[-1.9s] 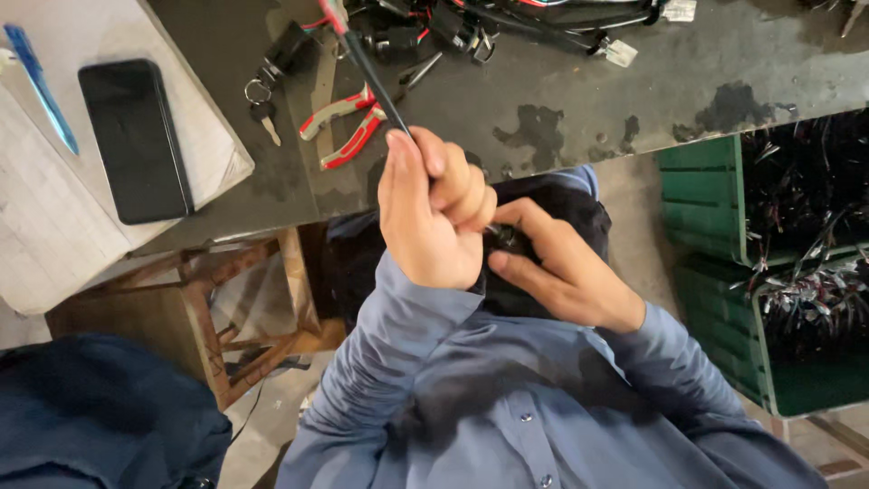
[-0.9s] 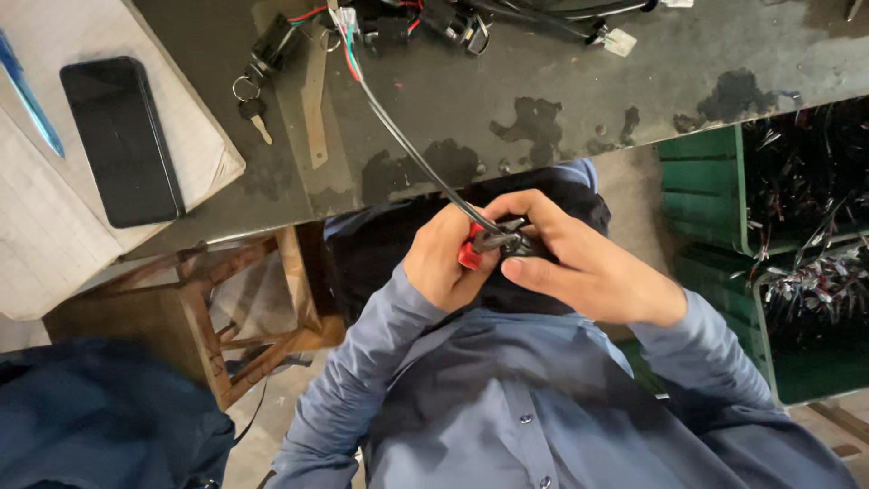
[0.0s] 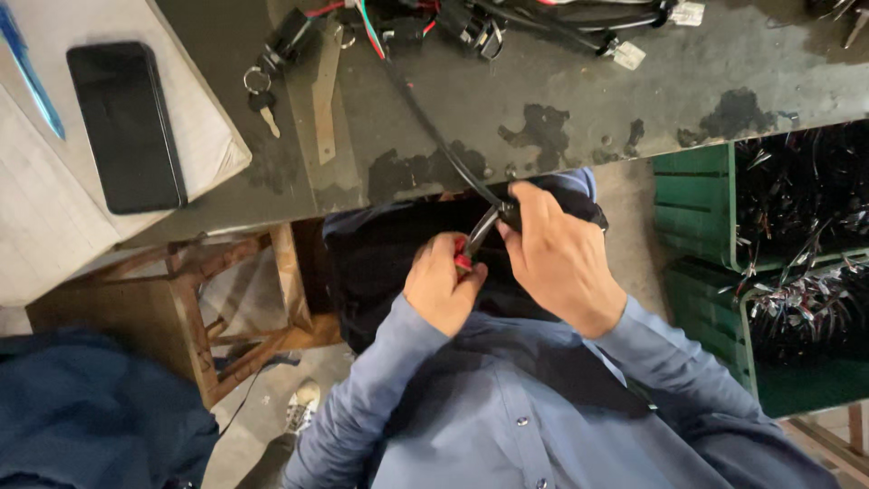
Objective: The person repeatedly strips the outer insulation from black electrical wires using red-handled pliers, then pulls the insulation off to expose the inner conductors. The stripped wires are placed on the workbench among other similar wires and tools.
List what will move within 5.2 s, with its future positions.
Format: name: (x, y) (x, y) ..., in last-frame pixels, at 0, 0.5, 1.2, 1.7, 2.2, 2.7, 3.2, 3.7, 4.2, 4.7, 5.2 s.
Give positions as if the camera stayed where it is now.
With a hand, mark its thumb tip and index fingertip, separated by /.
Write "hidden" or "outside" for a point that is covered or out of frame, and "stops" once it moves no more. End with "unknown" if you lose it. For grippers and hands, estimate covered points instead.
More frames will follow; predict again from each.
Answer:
red-handled needle-nose pliers: (466, 253) (487, 251) (436, 109) (439, 77) (439, 77) (439, 77) (439, 77) (439, 77) (439, 77) (439, 77) (448, 79)
black sleeved wire with switch: (434, 139) (432, 193) hidden hidden hidden hidden hidden hidden hidden hidden hidden
black sleeved wire with switch: hidden hidden hidden outside (534, 181) (524, 207) (372, 187) (412, 138) (404, 124) (399, 158) (490, 93)
left hand: (484, 258)/(464, 236) (499, 247)/(494, 224) (443, 151)/(427, 96) (431, 176)/(455, 137) (491, 242)/(504, 244) (495, 256)/(497, 238) (391, 243)/(422, 245) (467, 208)/(457, 189) (458, 221)/(444, 182) (482, 257)/(498, 230) (450, 130)/(422, 73)
right hand: (503, 230)/(510, 197) (530, 307)/(536, 278) (668, 63)/(700, 31) (668, 28)/(649, 19) (647, 59)/(573, 55) (559, 170)/(513, 205) (468, 276)/(466, 246) (482, 239)/(479, 210) (483, 242)/(481, 203) (496, 251)/(501, 238) (525, 217)/(530, 187)

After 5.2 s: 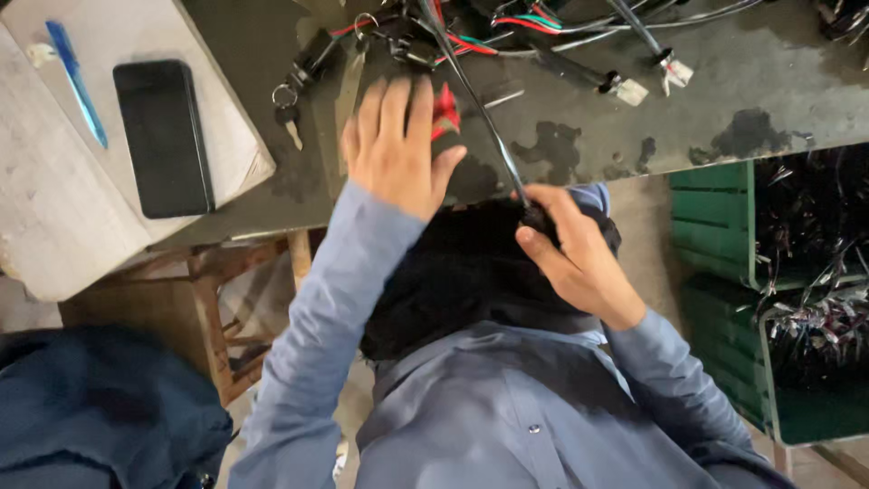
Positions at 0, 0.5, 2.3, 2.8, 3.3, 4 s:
red-handled needle-nose pliers: (441, 113) (485, 260) (440, 254) (441, 110) stops
black sleeved wire with switch: (486, 120) (424, 190) (721, 85) hidden hidden hidden
black sleeved wire with switch: hidden hidden hidden hidden (549, 231) (327, 203)
left hand: (450, 154)/(421, 104) (502, 270)/(493, 246) (457, 242)/(440, 232) (468, 139)/(457, 88) (506, 283)/(496, 253) (376, 236)/(413, 248)
right hand: (522, 236)/(527, 207) (520, 281)/(505, 240) (694, 140)/(700, 128) (601, 212)/(607, 188) (570, 202)/(546, 217) (462, 269)/(476, 239)

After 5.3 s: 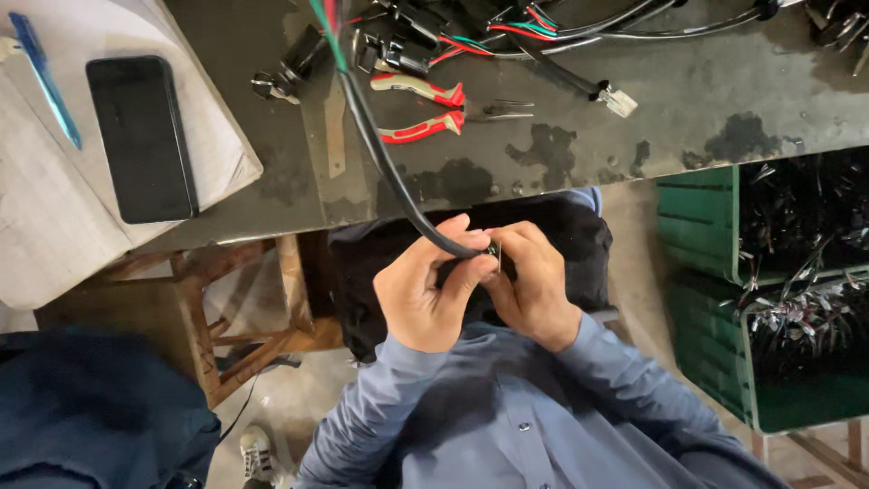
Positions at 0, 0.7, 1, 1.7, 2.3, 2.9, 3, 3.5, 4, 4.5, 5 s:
red-handled needle-nose pliers: (451, 111) (451, 111) (451, 111) (451, 111) (451, 111) (451, 111) (451, 111) (451, 111) (474, 297) (467, 273) (466, 274)
black sleeved wire with switch: (387, 170) (316, 253) (382, 201) (338, 289) (345, 266) (360, 277) (354, 273) (462, 219) (461, 152) (423, 175) (411, 183)
left hand: (483, 260)/(461, 231) (468, 272)/(438, 247) (474, 287)/(453, 257) (483, 285)/(465, 245) (476, 278)/(462, 242) (486, 279)/(493, 257) (480, 283)/(488, 257) (498, 253)/(486, 196) (487, 306)/(481, 286) (474, 290)/(472, 261) (477, 282)/(462, 268)
right hand: (479, 268)/(489, 235) (466, 297)/(479, 257) (476, 308)/(476, 270) (481, 290)/(485, 248) (481, 282)/(485, 245) (488, 285)/(496, 263) (489, 287)/(496, 266) (543, 286)/(526, 269) (531, 263)/(526, 230) (508, 261)/(503, 226) (507, 254)/(506, 222)

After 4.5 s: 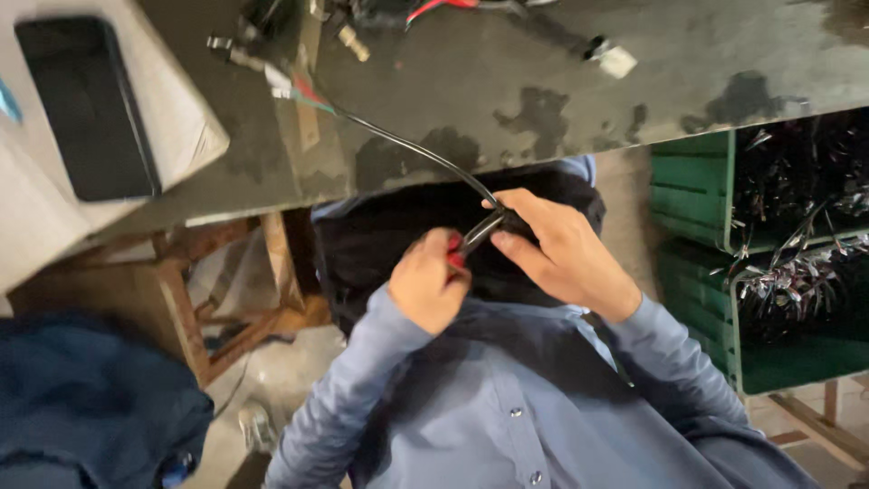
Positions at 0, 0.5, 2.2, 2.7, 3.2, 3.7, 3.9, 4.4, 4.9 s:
red-handled needle-nose pliers: (458, 250) (457, 251) (439, 75) stops
black sleeved wire with switch: hidden hidden hidden (559, 238) (536, 216) (282, 218) (389, 158) (385, 153) (534, 236)
left hand: (466, 268)/(463, 237) (469, 258)/(453, 245) outside (487, 259)/(489, 255) (504, 253)/(499, 240) (361, 242)/(397, 258) (425, 212)/(420, 208) (449, 226)/(436, 196) (488, 243)/(491, 211)
right hand: (501, 237)/(495, 199) (500, 229)/(498, 195) (509, 226)/(518, 219) (603, 147)/(569, 135) (599, 169)/(558, 174) (445, 278)/(452, 247) (463, 257)/(463, 223) (473, 246)/(462, 215) (482, 252)/(483, 220)

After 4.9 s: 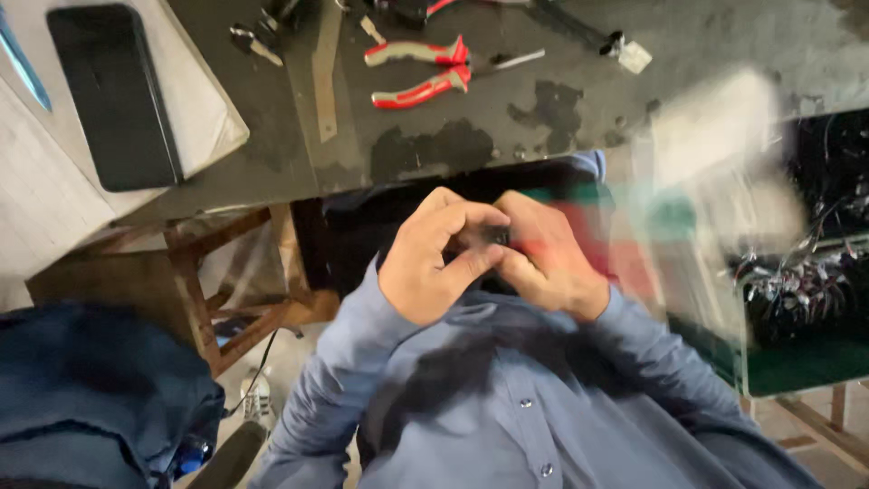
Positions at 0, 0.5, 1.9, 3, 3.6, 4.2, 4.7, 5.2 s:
red-handled needle-nose pliers: (455, 67) (455, 67) (453, 253) (464, 247) (472, 240) (484, 259) (465, 251) (415, 75)
black sleeved wire with switch: (543, 238) (419, 177) (436, 135) (428, 138) (450, 122) (406, 191) (430, 157) hidden
left hand: (498, 244)/(501, 212) (501, 274)/(511, 256) (464, 261)/(450, 247) (482, 252)/(469, 231) (490, 252)/(471, 234) (505, 241)/(498, 224) (477, 249)/(463, 232) (500, 149)/(480, 77)
right hand: (491, 253)/(492, 222) (505, 281)/(505, 273) (487, 236)/(484, 206) (497, 246)/(511, 219) (508, 231)/(520, 203) (506, 316)/(503, 269) (518, 237)/(528, 210) unknown

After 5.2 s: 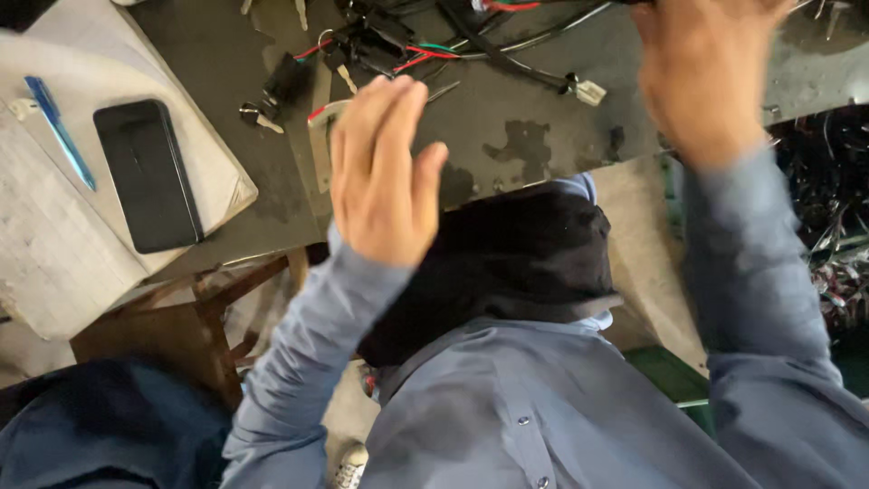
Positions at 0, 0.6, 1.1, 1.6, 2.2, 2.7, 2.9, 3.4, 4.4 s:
red-handled needle-nose pliers: (401, 113) (401, 113) (401, 113) (401, 113) (401, 113) (401, 113) (401, 113) (423, 219) (462, 262)
black sleeved wire with switch: hidden (533, 195) (375, 208) (367, 182) (385, 194) (388, 185) (379, 205) (480, 120) (413, 161)
left hand: (462, 155)/(432, 95) (489, 248)/(492, 237) (393, 252)/(427, 262) (460, 235)/(451, 205) (467, 242)/(448, 210) (469, 270)/(476, 245) (479, 256)/(486, 241) (443, 236)/(431, 225) (474, 274)/(459, 263)

